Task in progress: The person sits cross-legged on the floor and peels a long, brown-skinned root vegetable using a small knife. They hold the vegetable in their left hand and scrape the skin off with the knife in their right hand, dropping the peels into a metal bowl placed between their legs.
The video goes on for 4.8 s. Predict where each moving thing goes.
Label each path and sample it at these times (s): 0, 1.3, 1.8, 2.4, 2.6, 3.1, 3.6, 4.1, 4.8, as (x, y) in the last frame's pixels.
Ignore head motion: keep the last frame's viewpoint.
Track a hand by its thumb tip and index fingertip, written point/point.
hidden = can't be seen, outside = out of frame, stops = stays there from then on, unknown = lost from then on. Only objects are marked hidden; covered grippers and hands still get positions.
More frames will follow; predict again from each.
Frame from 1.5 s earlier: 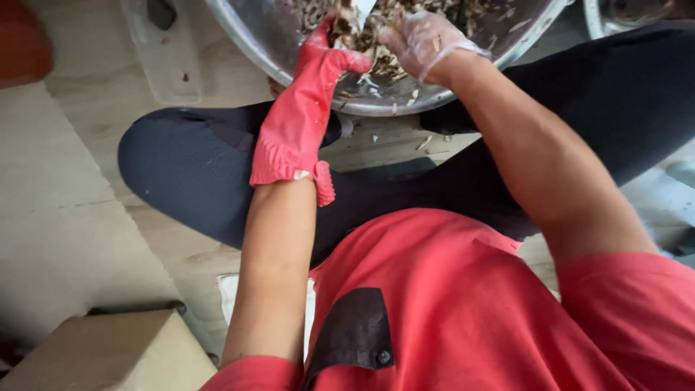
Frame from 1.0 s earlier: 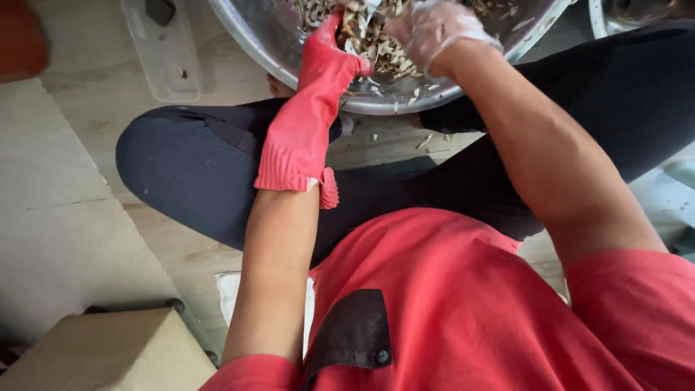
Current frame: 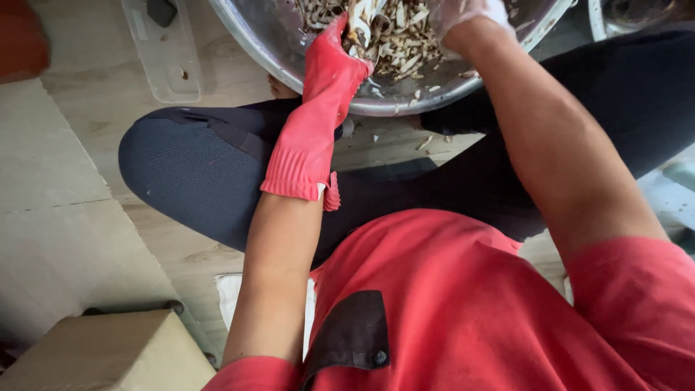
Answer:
small yellow-handled knife: hidden hidden (369, 9) (370, 30) (366, 42) (406, 9) (372, 34) (418, 7) (383, 9)
left hand: (362, 74)/(344, 17) (368, 67)/(348, 21) (368, 68)/(346, 29) (365, 67)/(348, 24) (361, 68)/(342, 39) (370, 58)/(357, 26) (362, 58)/(341, 25) (363, 51)/(333, 27) (368, 58)/(347, 28)
right hand: (445, 15)/(433, 12) (408, 17)/(403, 16) (403, 25)/(385, 31) (386, 40)/(410, 52) (379, 50)/(403, 63) (433, 27)/(408, 13) (385, 48)/(407, 58) (417, 20)/(421, 35) (411, 25)/(395, 25)

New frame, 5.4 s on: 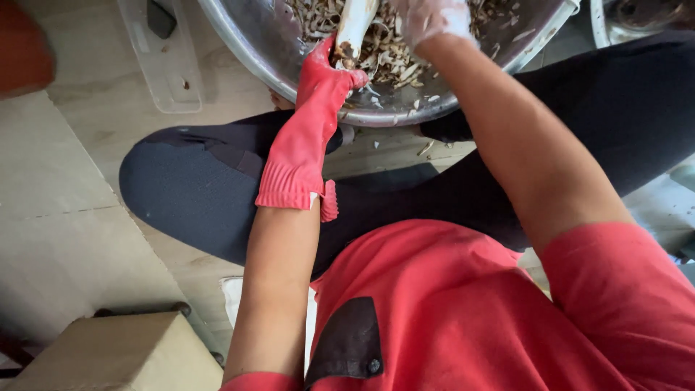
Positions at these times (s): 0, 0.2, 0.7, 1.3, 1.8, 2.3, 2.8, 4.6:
long root vegetable: (357, 17) (360, 21) (358, 21) (354, 23) (357, 25) (358, 25) (360, 20) (364, 52)
small yellow-handled knife: hidden hidden hidden (392, 12) (383, 15) (372, 19) (338, 34) hidden
left hand: (360, 82)/(345, 38) (357, 88)/(339, 35) (346, 85)/(339, 28) (343, 88)/(337, 28) (346, 92)/(339, 29) (364, 73)/(329, 47) (368, 66)/(348, 34) (262, 7)/(265, 25)
right hand: (402, 5)/(404, 16) (424, 23)/(420, 22) (397, 13)/outside (423, 35)/(392, 17) (435, 12)/(429, 24) (387, 37)/(383, 16) (379, 45)/(382, 58) outside/(430, 9)

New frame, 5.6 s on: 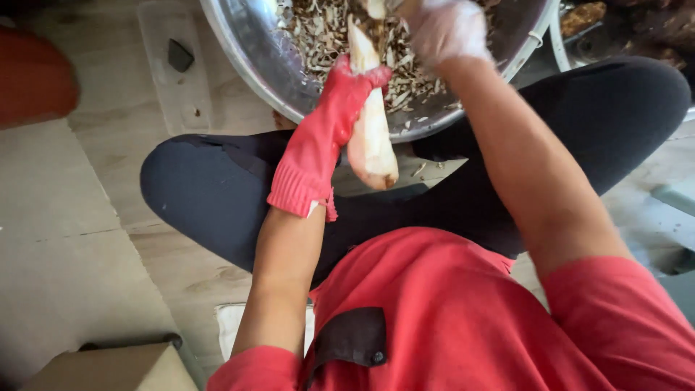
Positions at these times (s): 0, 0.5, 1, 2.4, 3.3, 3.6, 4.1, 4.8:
long root vegetable: (367, 100) (366, 96) (365, 89) (369, 97) (368, 83) (370, 88) (363, 88) (374, 97)
small yellow-handled knife: (384, 5) (388, 12) (388, 28) hidden (405, 12) (387, 17) (386, 27) hidden
left hand: (393, 73)/(376, 59) (380, 87)/(356, 66) (387, 79)/(369, 72) (383, 92)/(355, 64) (380, 89)/(353, 59) (388, 89)/(369, 54) (380, 83)/(346, 53) (391, 81)/(375, 61)
right hand: (430, 26)/(405, 21) (437, 30)/(430, 33) (388, 35)/(403, 25) (450, 36)/(445, 29) (437, 34)/(433, 28) (410, 40)/(391, 21) (391, 41)/(403, 52) (449, 27)/(452, 31)

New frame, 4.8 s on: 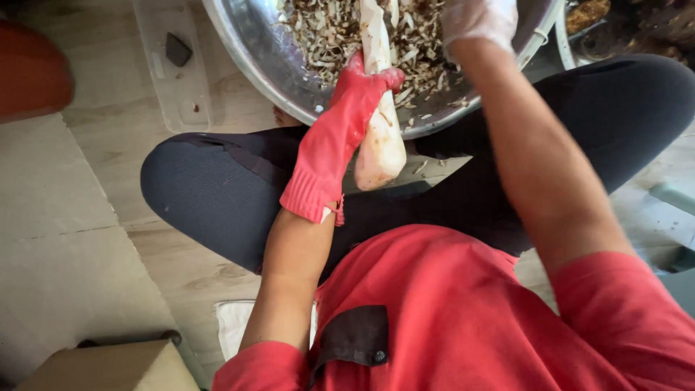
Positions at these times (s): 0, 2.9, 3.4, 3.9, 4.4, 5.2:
long root vegetable: (379, 92) (374, 75) (373, 77) (360, 76) (359, 82) (354, 76)
left hand: (397, 76)/(379, 55) (392, 82)/(393, 45) (387, 97)/(395, 60) (366, 52)/(375, 37) (367, 45)/(361, 32) (349, 42)/(354, 25)

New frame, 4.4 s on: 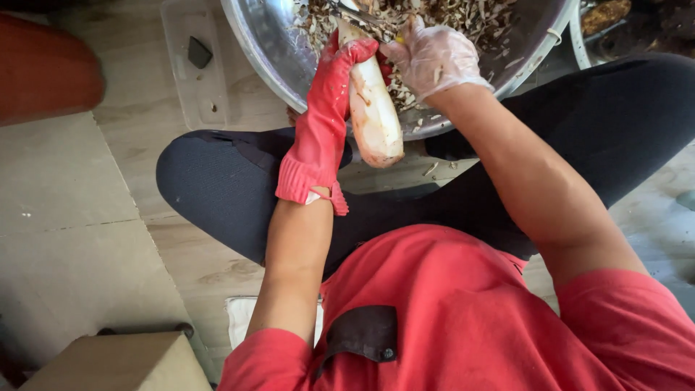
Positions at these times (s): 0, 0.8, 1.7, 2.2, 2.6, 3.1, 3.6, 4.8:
small yellow-handled knife: (371, 24) (375, 29) (372, 26) (370, 24) (439, 3) (379, 26) (393, 17) hidden
left hand: (373, 47)/(369, 35) (357, 45)/(363, 28) (365, 42)/(365, 31) (367, 48)/(368, 32) (365, 34)/(373, 31) (365, 41)/(362, 24) (361, 31)/(382, 33) (365, 34)/(383, 19)
right hand: (383, 45)/(407, 13) (384, 44)/(404, 29) (412, 21)/(434, 37) (385, 45)/(410, 51) (428, 38)/(422, 17) (389, 47)/(414, 34) (400, 34)/(416, 17) unknown

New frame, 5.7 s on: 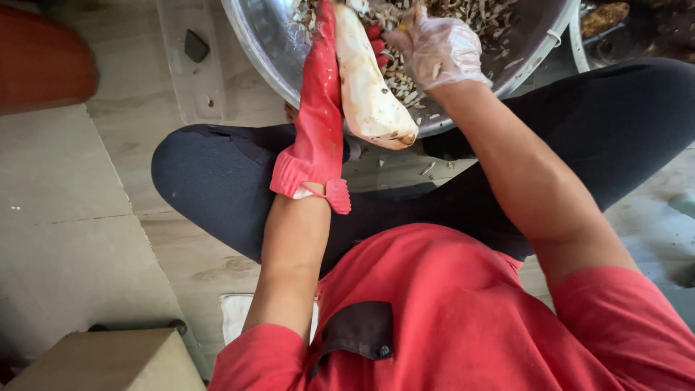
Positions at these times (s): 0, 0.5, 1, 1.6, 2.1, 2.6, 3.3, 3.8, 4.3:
long root vegetable: (362, 72) (341, 63) (342, 66) (336, 56) (361, 70) (353, 74) (348, 81) (353, 78) (374, 81)
small yellow-handled knife: (384, 17) (400, 11) (418, 4) (350, 66) (359, 19) (361, 30) (364, 49) (376, 27) (387, 7)
left hand: (325, 13)/(365, 21) (325, 5)/(344, 3) (319, 22)/(347, 6) (299, 12)/(338, 4) (316, 36)/(354, 16) (342, 2)/(369, 16) (318, 50)/(369, 56) (354, 21)/(375, 7) (355, 15)/(397, 38)
right hand: (388, 40)/(405, 4) (399, 35)/(426, 55) (414, 16)/(409, 19) (389, 70)/(409, 75) (390, 44)/(414, 30) unknown

